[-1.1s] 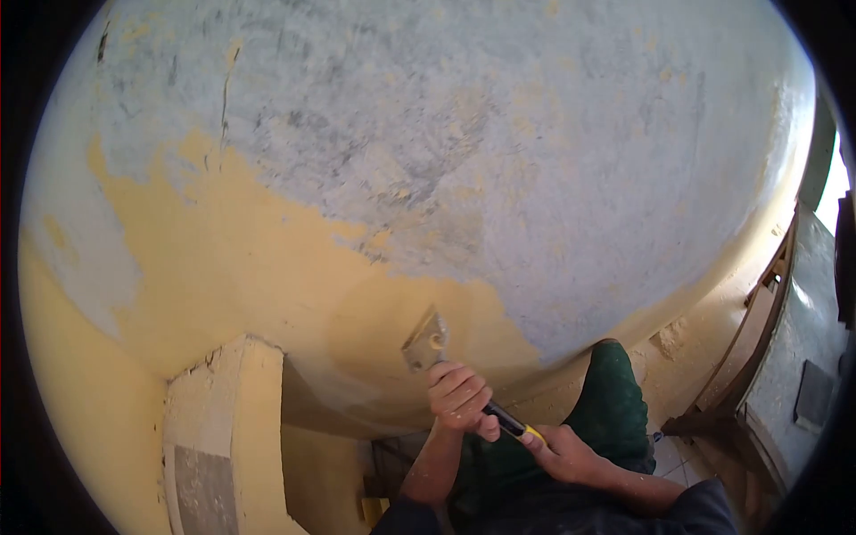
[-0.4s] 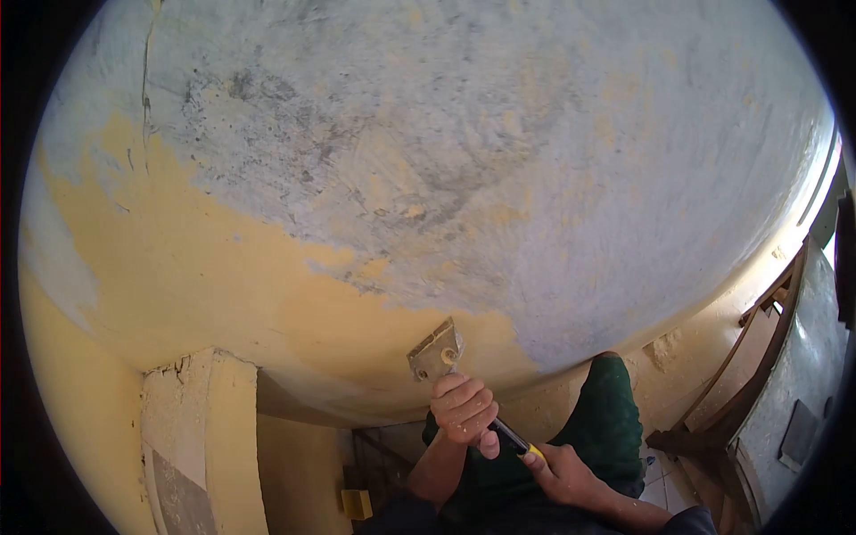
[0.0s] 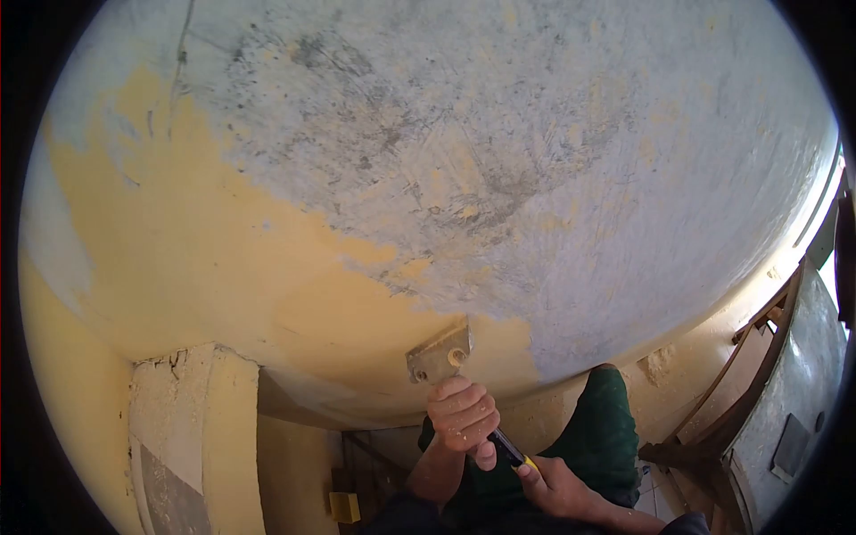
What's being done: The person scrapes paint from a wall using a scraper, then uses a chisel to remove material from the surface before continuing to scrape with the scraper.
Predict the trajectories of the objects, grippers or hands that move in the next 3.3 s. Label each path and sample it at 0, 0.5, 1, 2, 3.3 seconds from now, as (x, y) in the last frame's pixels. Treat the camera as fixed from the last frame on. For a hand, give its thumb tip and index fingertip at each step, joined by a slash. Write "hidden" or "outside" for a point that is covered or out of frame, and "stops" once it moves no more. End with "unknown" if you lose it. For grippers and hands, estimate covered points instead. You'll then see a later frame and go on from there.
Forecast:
metal scraper with black and yellow handle: (490, 431) (488, 443) (485, 422) (514, 429) (515, 417)
left hand: (498, 439)/(490, 414) (500, 452)/(489, 431) (496, 426)/(487, 408) (524, 425)/(513, 410) (527, 407)/(511, 401)
right hand: (519, 466)/(528, 483) (524, 479)/(528, 490) (520, 456)/(524, 466) (540, 454)/(544, 470) (535, 444)/(539, 454)

